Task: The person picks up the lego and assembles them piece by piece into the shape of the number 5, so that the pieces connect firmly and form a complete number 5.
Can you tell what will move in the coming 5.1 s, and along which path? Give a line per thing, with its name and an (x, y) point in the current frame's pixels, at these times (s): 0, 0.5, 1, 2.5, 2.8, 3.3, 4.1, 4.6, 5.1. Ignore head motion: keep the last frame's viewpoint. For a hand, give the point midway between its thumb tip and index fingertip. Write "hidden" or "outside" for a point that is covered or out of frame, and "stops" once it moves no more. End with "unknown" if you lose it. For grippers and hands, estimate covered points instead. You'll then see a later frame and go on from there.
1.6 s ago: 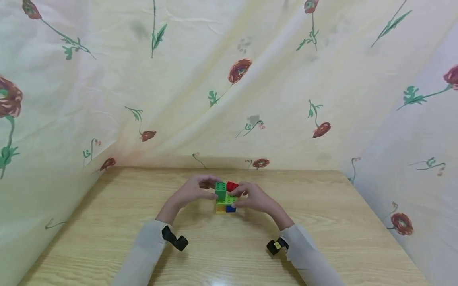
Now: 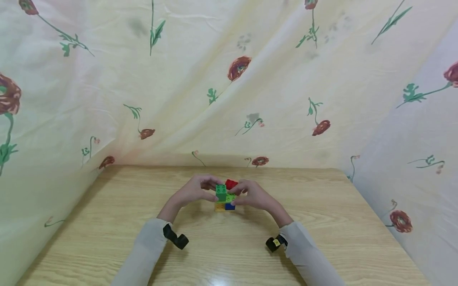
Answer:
right hand: (237, 198) (237, 198) (237, 198) (237, 199) (237, 199) (237, 199) (237, 199) (237, 199) (245, 185)

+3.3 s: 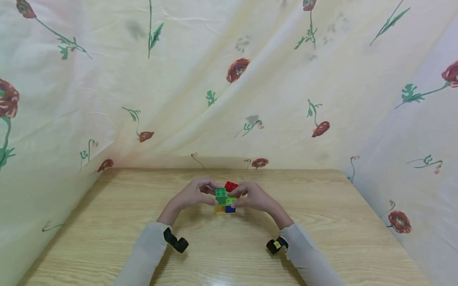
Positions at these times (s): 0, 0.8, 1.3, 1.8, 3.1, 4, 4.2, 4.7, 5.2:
red long lego brick: (232, 187) (232, 187) (232, 187) (232, 187) (233, 188) (234, 185) (235, 180) stops
right hand: (237, 201) (237, 201) (237, 201) (245, 187) (242, 188) (242, 187) (243, 183) stops

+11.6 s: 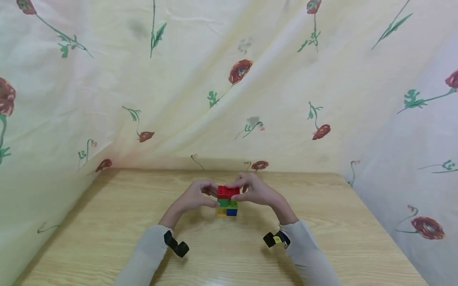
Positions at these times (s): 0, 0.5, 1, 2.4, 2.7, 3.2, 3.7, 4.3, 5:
right hand: (236, 193) (236, 193) (236, 192) (236, 193) (236, 193) (241, 195) (242, 204) stops

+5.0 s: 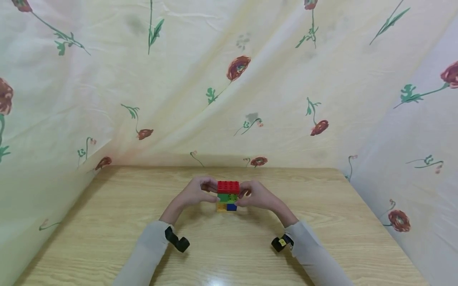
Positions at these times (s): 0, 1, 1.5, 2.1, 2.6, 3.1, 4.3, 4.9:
green square lego brick: (223, 197) (223, 183) (224, 181) (223, 186) (223, 190) stops
red long lego brick: (228, 187) (228, 172) (229, 170) (227, 178) (227, 181) stops
left hand: (228, 194) (226, 180) (227, 177) (226, 183) (227, 187) stops
right hand: (241, 200) (243, 189) (244, 189) (243, 194) stops

